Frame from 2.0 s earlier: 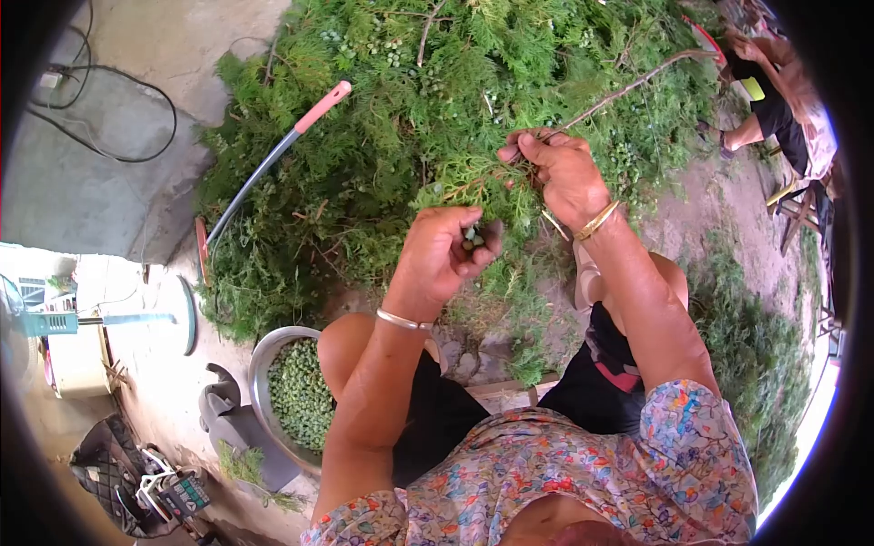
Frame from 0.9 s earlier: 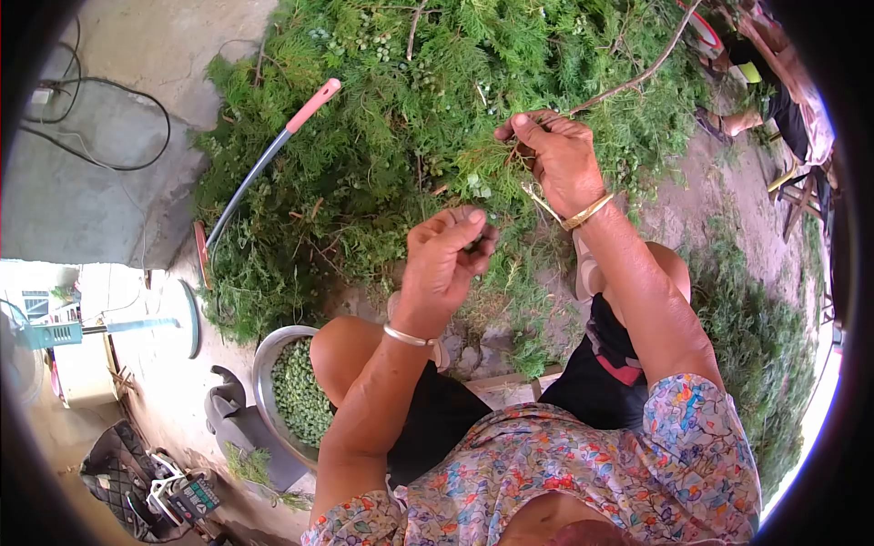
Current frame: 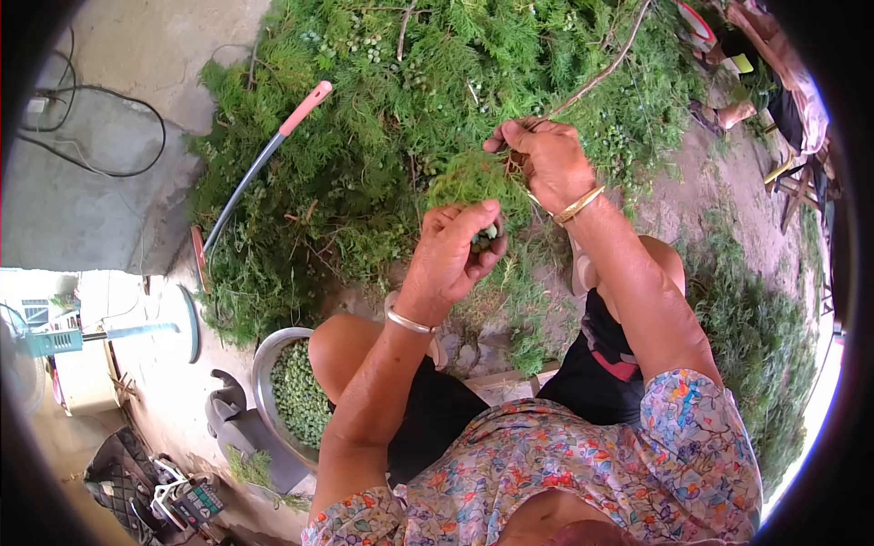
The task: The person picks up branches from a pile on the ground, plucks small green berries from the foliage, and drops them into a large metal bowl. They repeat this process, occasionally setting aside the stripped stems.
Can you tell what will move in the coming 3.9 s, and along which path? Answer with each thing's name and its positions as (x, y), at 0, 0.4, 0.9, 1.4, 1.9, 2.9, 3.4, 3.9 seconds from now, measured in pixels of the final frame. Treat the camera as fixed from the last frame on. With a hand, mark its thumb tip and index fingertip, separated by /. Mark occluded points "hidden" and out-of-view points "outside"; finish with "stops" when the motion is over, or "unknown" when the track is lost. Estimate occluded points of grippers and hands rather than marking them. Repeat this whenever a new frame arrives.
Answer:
long thin cypress branch: (526, 139) (530, 129) (516, 142) (517, 138) (554, 123) (519, 128) (491, 161) (472, 262)
handful of green berries: (485, 236) (487, 243) (459, 231) (450, 229) (418, 217) hidden hidden hidden
left hand: (491, 207)/(495, 227) (485, 210)/(496, 224) (460, 187)/(456, 204) (450, 193)/(451, 207) (403, 193)/(423, 204) (292, 410)/(282, 405) (519, 240)/(466, 109) (507, 167)/(494, 180)
right hand: (507, 123)/(501, 129) (529, 104)/(521, 107) (491, 138)/(488, 146) (488, 149)/(493, 162) (528, 111)/(526, 122) (531, 170)/(544, 171) (536, 202)/(534, 193) (517, 236)/(503, 214)

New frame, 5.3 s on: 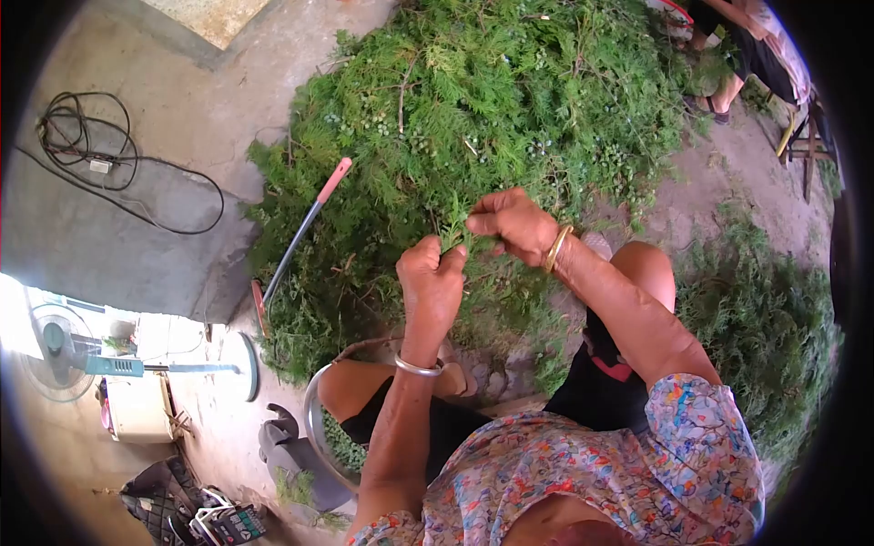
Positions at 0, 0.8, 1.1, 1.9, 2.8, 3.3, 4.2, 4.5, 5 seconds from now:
long thin cypress branch: (478, 280) (480, 293) (461, 304) (462, 322) (439, 336) (460, 352) (672, 332) hidden hidden
left hand: (456, 250)/(443, 267) (471, 272)/(468, 280) (460, 276)/(442, 294) (483, 319)/(482, 324) (410, 315)/(413, 311) (401, 335)/(400, 314) (321, 345)/(340, 330) (347, 334)/(363, 328) (349, 301)/(359, 301)
right hand: (468, 220)/(472, 226) (459, 219)/(462, 239) (494, 199)/(501, 209) (214, 373)/(225, 384) (517, 345)/(510, 338) (558, 268)/(548, 257) (688, 268)/(680, 260) unknown

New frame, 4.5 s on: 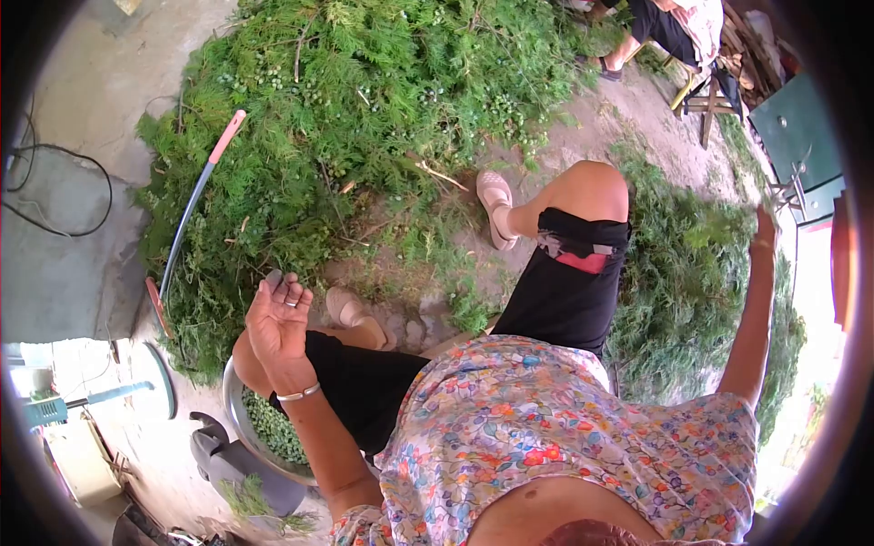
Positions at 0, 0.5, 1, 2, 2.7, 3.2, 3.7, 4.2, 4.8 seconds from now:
forked cypress branch with pale broken end: hidden hidden (268, 249) (268, 249) (361, 192) (410, 122) (427, 112) (418, 122) (430, 114)
left hand: (259, 282)/(275, 272) (256, 245)/(266, 245) (356, 238)/(338, 231) (289, 225)/(279, 228) (356, 190)/(356, 168) (394, 162)/(400, 134) (316, 149)/(310, 146) (391, 135)/(383, 127) (411, 199)/(396, 195)
right hand: (756, 203)/(757, 204) (586, 120)/(582, 117) (414, 139)/(417, 138) (384, 152)/(385, 145) (351, 151)/(373, 153) (376, 84)/(375, 93) (391, 61)/(377, 80) (375, 80)/(372, 98) (384, 91)/(388, 102)

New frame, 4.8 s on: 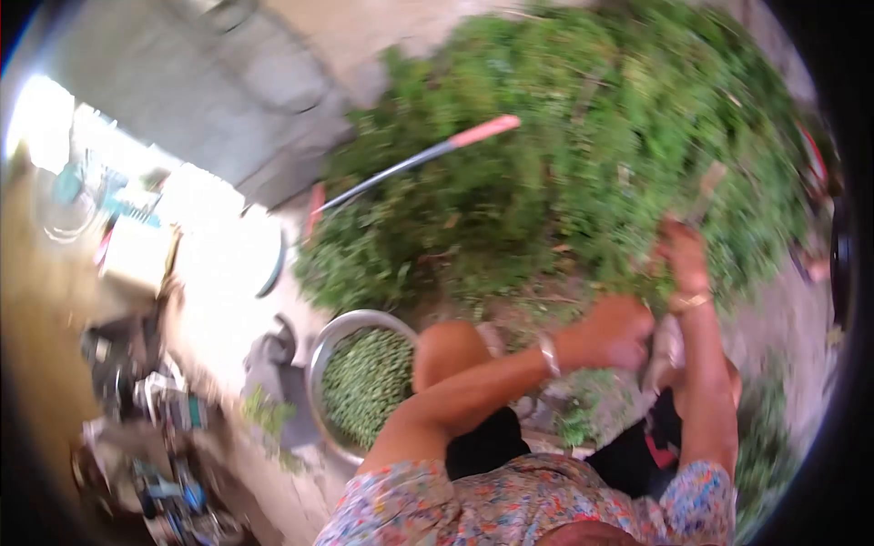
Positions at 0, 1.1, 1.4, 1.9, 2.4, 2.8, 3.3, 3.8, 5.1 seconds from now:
forked cypress branch with pale broken end: (676, 246) (631, 300) (639, 289) (629, 287) (649, 289) (687, 283) (696, 282) (697, 271) (625, 235)
handful of green berries: hidden hidden hidden (609, 270) (608, 296) (585, 271) (587, 278) (590, 286) (559, 242)
left hand: (633, 345)/(625, 333) (626, 261)/(636, 244) (617, 244)/(620, 244) (617, 253)/(615, 260) (628, 282)/(622, 291) (602, 250)/(603, 253) (635, 302)/(623, 310) (604, 264)/(607, 271) (569, 205)/(571, 221)
right hand: (668, 216)/(663, 225) (626, 284)/(613, 297) (635, 268)/(620, 291) (626, 257)/(618, 254) (661, 225)/(648, 248) (726, 209)/(712, 223) (730, 212)/(716, 218) (738, 217)/(721, 220) (641, 245)/(639, 247)

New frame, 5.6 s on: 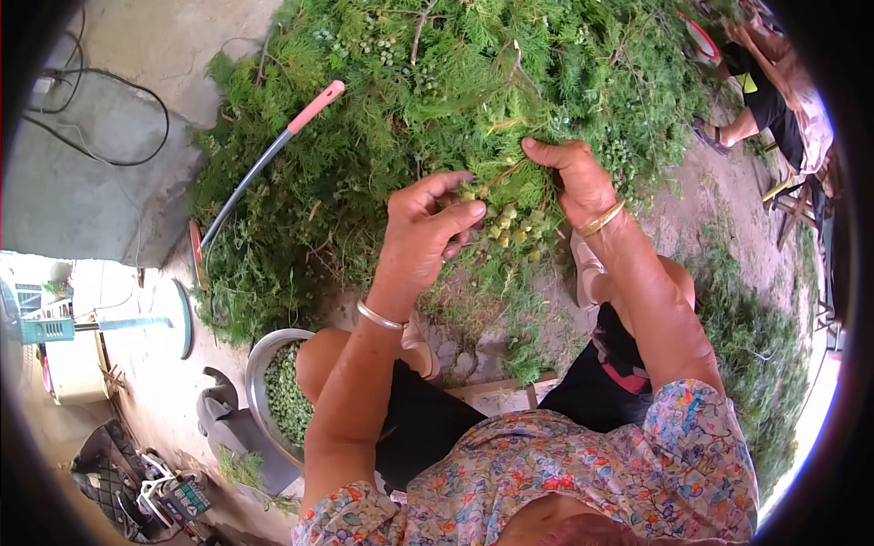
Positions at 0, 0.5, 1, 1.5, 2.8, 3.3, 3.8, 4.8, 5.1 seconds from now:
forked cypress branch with pale broken end: (512, 150) (536, 126) (517, 143) (516, 153) (549, 131) (544, 146) (510, 149) (490, 161) (492, 160)
handful of green berries: (448, 207) (476, 252) (472, 237) (479, 208) hidden hidden hidden hidden hidden
left hand: (476, 202)/(476, 192) (492, 227)/(498, 237) (481, 192)/(486, 204) (512, 195)/(484, 186) (273, 392)/(267, 375) (297, 303)/(292, 292) (508, 197)/(495, 161) (501, 213)/(490, 201) (505, 211)/(481, 185)
right hand: (527, 138)/(514, 136) (557, 114)/(545, 116) (532, 134)/(523, 131) (523, 142)/(521, 149) (576, 113)/(548, 117) (567, 130)/(540, 123) (519, 152)/(512, 163) (502, 174)/(515, 180) (500, 170)/(507, 173)

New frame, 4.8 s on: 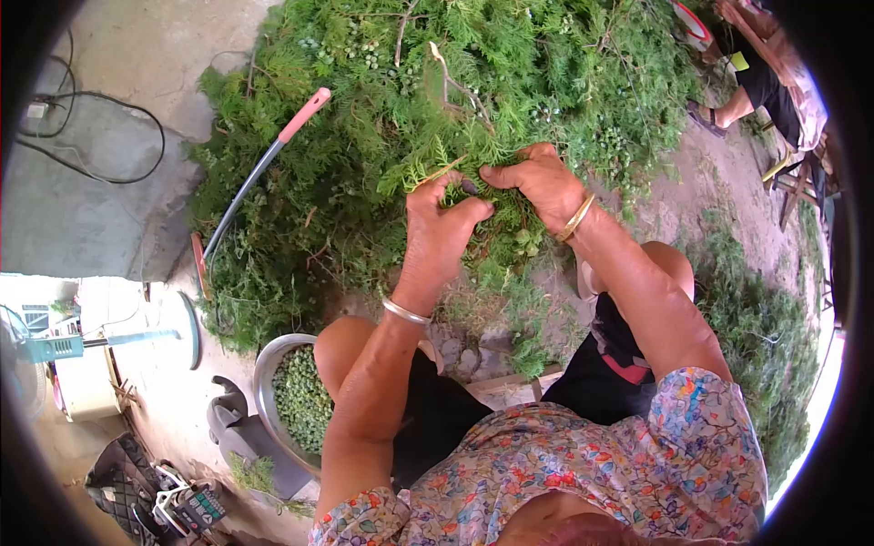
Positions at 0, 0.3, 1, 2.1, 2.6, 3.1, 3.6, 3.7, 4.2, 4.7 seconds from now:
forked cypress branch with pale broken end: (471, 157) (472, 156) (471, 155) (492, 122) (486, 129) (550, 81) (568, 89) (557, 98) (496, 298) (471, 378)
handful of green berries: hidden hidden hidden (501, 226) (499, 232) (533, 313) hidden hidden hidden hidden
left hand: (485, 208)/(473, 197) (488, 206)/(464, 182) (478, 180)/(466, 175) (486, 177)/(517, 190) (502, 198)/(510, 186) (537, 279)/(553, 295) (279, 406)/(274, 402) (274, 412)/(260, 410) (410, 413)/(369, 364) (404, 443)/(403, 405)
right hand: (484, 169)/(498, 175) (481, 165)/(489, 168) (486, 156)/(495, 159) (513, 118)/(490, 124) (500, 133)/(494, 140) (570, 86)/(553, 84) (598, 101)/(578, 81) (589, 124)/(575, 103) (561, 309)/(536, 285) (545, 385)/(555, 344)

